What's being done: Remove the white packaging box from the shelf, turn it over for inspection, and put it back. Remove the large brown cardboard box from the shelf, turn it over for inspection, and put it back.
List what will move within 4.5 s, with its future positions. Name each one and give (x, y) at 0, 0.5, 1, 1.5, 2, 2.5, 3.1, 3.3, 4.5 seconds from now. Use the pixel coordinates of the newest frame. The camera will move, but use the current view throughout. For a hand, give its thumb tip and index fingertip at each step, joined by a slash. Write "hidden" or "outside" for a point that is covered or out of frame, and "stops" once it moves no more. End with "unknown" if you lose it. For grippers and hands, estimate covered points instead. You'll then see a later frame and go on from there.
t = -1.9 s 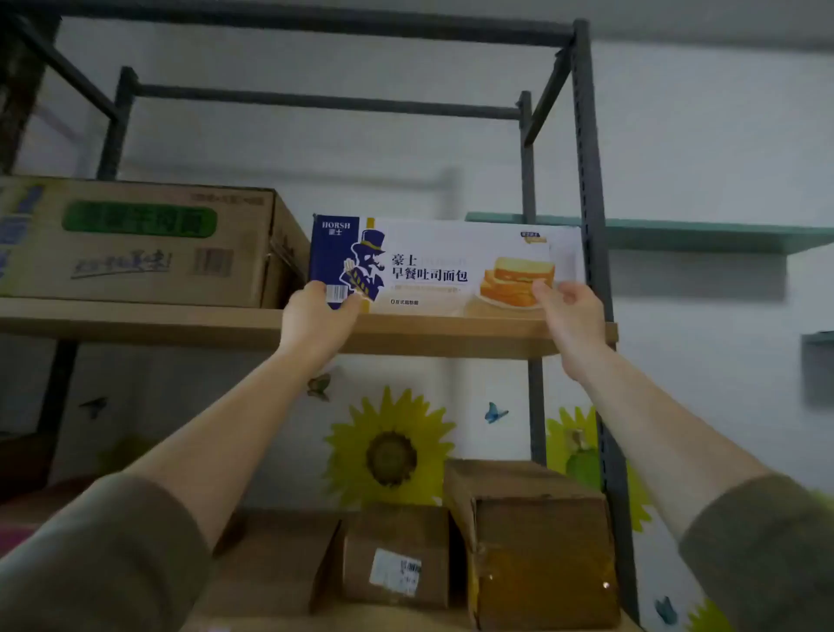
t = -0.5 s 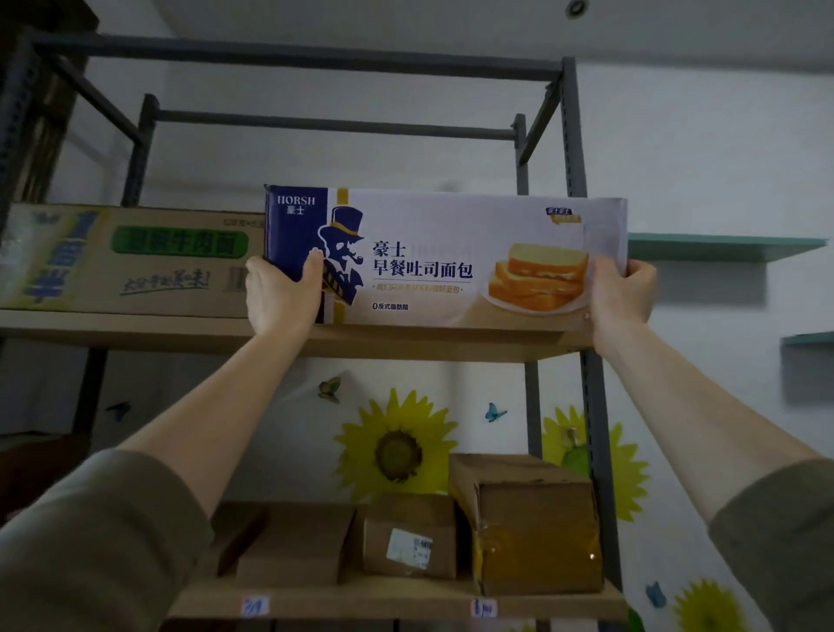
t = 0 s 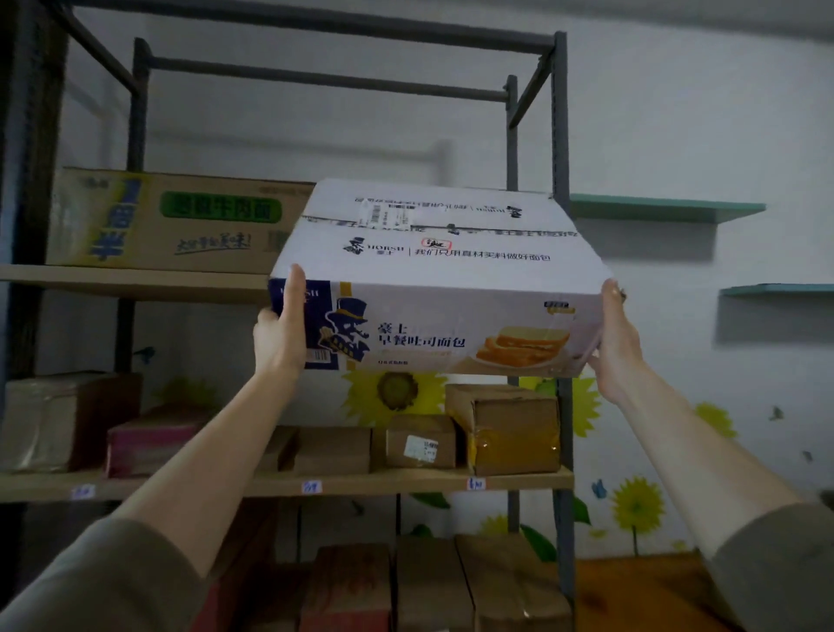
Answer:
white toast bread box: (440, 278) (444, 326) (446, 368) (438, 351) (468, 283) (476, 241) (469, 255) (468, 255) (315, 253)
large brown noodle carton: (176, 222) (176, 222) (176, 222) (176, 222) (176, 222) (176, 222) (176, 222) (176, 222) (234, 210)
left hand: (292, 269)/(293, 304) (299, 374)/(273, 375) (309, 412)/(290, 407) (295, 387)/(261, 371) (342, 285)/(297, 260) (361, 217)/(328, 205) (382, 250)/(360, 247) (384, 251)/(360, 248) (143, 268)/(123, 258)
right hand: (608, 281)/(580, 301) (585, 395)/(596, 399) (584, 421)/(582, 421) (603, 390)/(599, 393) (594, 270)/(602, 271) (559, 209)/(594, 202) (547, 237)/(560, 235) (543, 250)/(557, 244) (284, 253)/(304, 235)

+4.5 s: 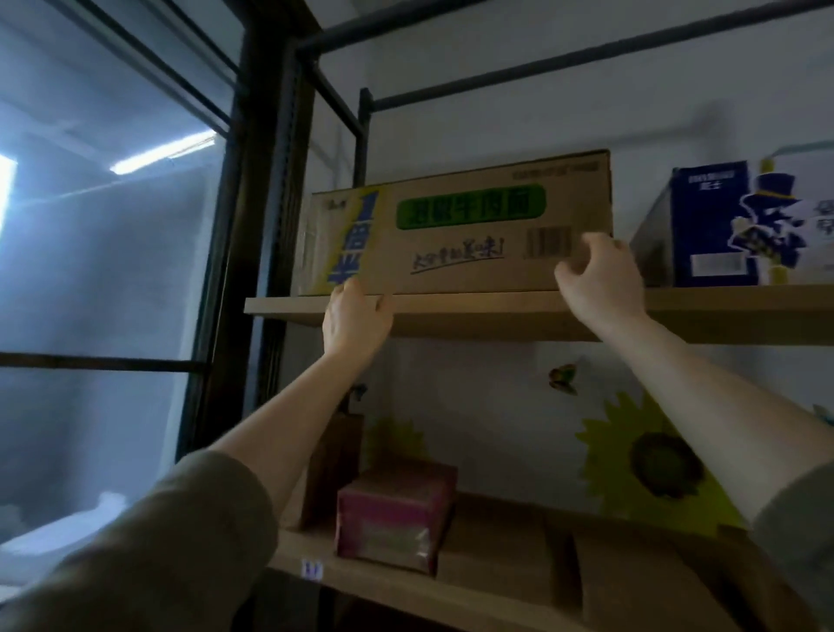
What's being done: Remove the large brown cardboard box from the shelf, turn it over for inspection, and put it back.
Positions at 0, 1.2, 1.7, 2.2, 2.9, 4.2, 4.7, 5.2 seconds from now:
large brown noodle carton: (453, 228) (459, 202) (449, 238) (431, 281) (404, 308) (412, 272) (440, 194) (447, 220)
left hand: (383, 290)/(362, 280) (251, 229)/(239, 252) (132, 253)/(173, 281) (85, 377)/(148, 396) (65, 469)/(128, 473) (114, 291)/(79, 287) (238, 235)/(218, 225) (295, 268)/(275, 266)
right hand: (559, 257)/(585, 227) (554, 163)/(586, 168) (613, 164)/(651, 194) (642, 370)/(672, 392) outside/(578, 609) (603, 328)/(659, 292) (590, 184)/(645, 159) (568, 240)/(608, 220)

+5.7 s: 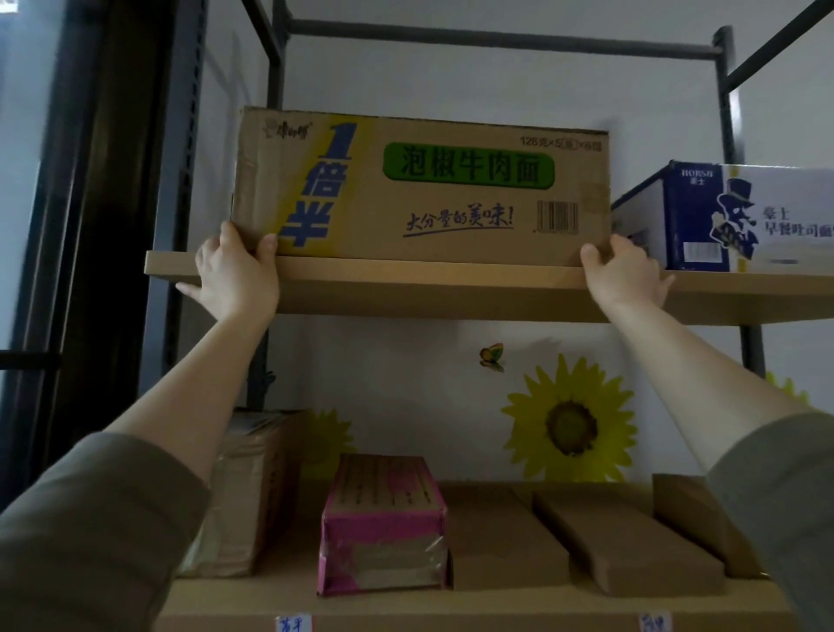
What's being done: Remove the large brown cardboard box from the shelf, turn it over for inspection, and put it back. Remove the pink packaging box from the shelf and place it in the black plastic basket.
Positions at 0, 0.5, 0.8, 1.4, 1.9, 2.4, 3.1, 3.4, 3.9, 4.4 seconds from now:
large brown noodle carton: (422, 189) (423, 192) (435, 221) stops
taped upright brown box: (241, 493) (241, 493) (241, 493) (238, 486) (236, 480) (214, 471) (240, 486) (244, 495) (232, 492) (232, 492)
pink packaging box: (383, 524) (383, 524) (383, 524) (383, 524) (383, 524) (383, 524) (383, 524) (383, 524) (383, 524) (395, 475)
left hand: (264, 233)/(233, 231) (262, 238)/(239, 245) (256, 294)/(229, 272) (175, 469)/(151, 453) (150, 450)/(147, 450) (60, 563)/(80, 524) (181, 436)/(188, 438) (196, 427)/(199, 442) (268, 493)/(269, 469) (331, 469)/(335, 458)
right hand: (591, 245)/(608, 243) (590, 249)/(606, 252) (548, 284)/(564, 263) (246, 451)/(275, 459) (248, 463)/(252, 463) (184, 573)/(215, 498) (247, 441)/(251, 451) (264, 432)/(278, 446) (394, 439)/(399, 438) (455, 481)/(449, 463)

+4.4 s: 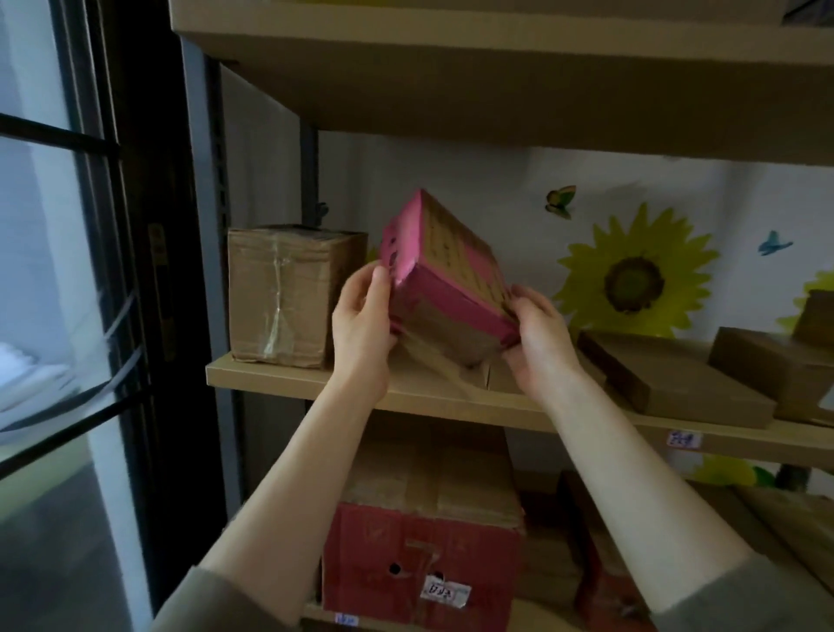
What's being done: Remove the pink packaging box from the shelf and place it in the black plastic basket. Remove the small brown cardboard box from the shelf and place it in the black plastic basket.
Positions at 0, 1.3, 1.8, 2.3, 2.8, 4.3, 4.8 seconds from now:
pink packaging box: (448, 280) (752, 393) outside outside outside hidden hidden
left hand: (384, 265)/(388, 260) (673, 421)/(629, 369) outside outside outside outside (772, 479)/(739, 456)
right hand: (507, 298)/(503, 282) outside/(792, 426) outside outside outside outside outside

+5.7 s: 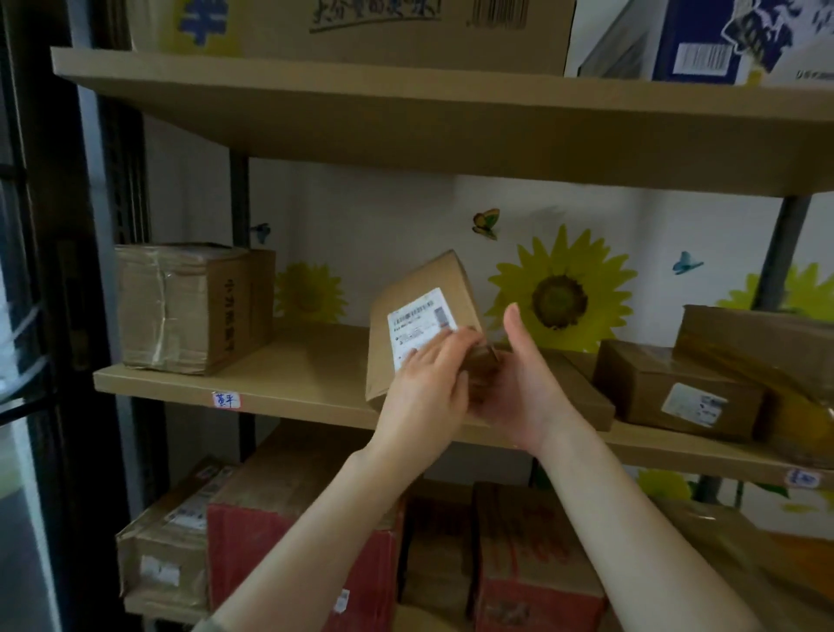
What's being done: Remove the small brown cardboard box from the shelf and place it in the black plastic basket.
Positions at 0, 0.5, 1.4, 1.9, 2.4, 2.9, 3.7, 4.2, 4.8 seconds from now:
flat brown box with white label: (424, 332) (431, 324) (397, 374) stops
flat brown box with red-edged stickers: (580, 388) (580, 388) (580, 388) (529, 343) (573, 333) (660, 414) outside outside outside
left hand: (460, 368)/(475, 331) (373, 368)/(371, 342) (420, 342)/(424, 328) (519, 347)/(532, 334) (533, 366)/(521, 339) (583, 415)/(590, 376) outside outside outside
right hand: (503, 304)/(438, 328) (479, 343)/(457, 346) (511, 333)/(508, 340) (526, 346)/(536, 351) (628, 354)/(622, 356) (722, 485)/(726, 444) outside outside outside

